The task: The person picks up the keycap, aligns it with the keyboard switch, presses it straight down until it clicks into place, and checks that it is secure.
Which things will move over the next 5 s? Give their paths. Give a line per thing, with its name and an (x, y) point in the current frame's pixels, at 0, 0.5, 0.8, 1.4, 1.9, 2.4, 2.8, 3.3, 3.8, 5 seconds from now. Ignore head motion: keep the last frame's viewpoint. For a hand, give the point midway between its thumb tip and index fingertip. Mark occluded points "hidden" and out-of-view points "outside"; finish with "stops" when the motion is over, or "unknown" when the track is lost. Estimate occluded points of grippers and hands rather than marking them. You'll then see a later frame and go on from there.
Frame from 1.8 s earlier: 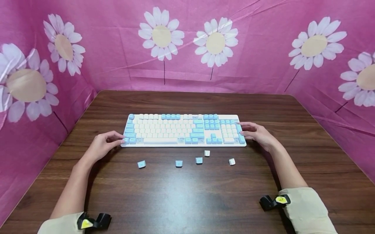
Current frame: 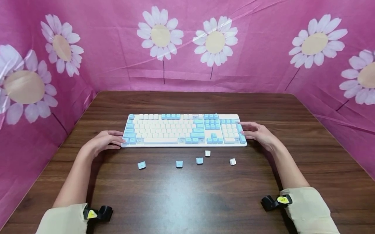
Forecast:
left hand: (126, 138) (125, 138) (125, 138) (126, 139) (125, 138) (124, 138) (124, 137) (121, 134) (129, 136) (144, 167)

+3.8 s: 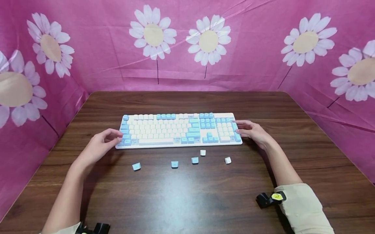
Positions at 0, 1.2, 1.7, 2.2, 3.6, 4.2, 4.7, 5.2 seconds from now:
light blue keycap: (137, 166) (137, 166) (137, 166) (137, 166) (137, 164) (137, 162) (137, 159) (135, 154)
left hand: (123, 137) (139, 169) (140, 170) (139, 170) (140, 167) (139, 166) (139, 162) (138, 157)

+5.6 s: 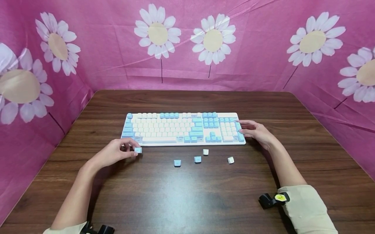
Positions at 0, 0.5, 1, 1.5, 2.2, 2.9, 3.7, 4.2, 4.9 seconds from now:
light blue keycap: (138, 150) (137, 147) (137, 142) stops
left hand: (140, 153) (140, 149) (138, 143) (138, 138) stops

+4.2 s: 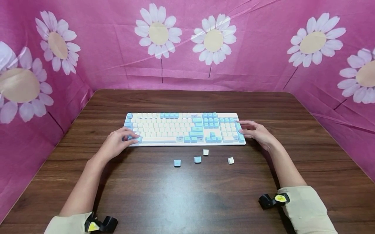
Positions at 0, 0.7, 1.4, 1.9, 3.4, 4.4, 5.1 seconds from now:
left hand: (139, 140) (139, 139) (140, 139) (140, 140) (139, 140) (140, 140) (151, 140)

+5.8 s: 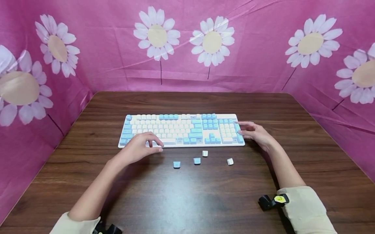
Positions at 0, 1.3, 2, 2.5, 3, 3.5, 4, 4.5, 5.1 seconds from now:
light blue keycap: (177, 164) (177, 164) (177, 164) (177, 164) (177, 162) (177, 158) (177, 153) (178, 149) (179, 143)
left hand: (165, 149) (181, 164) (183, 167) (183, 167) (182, 164) (182, 160) (182, 154) (183, 150) (184, 145)

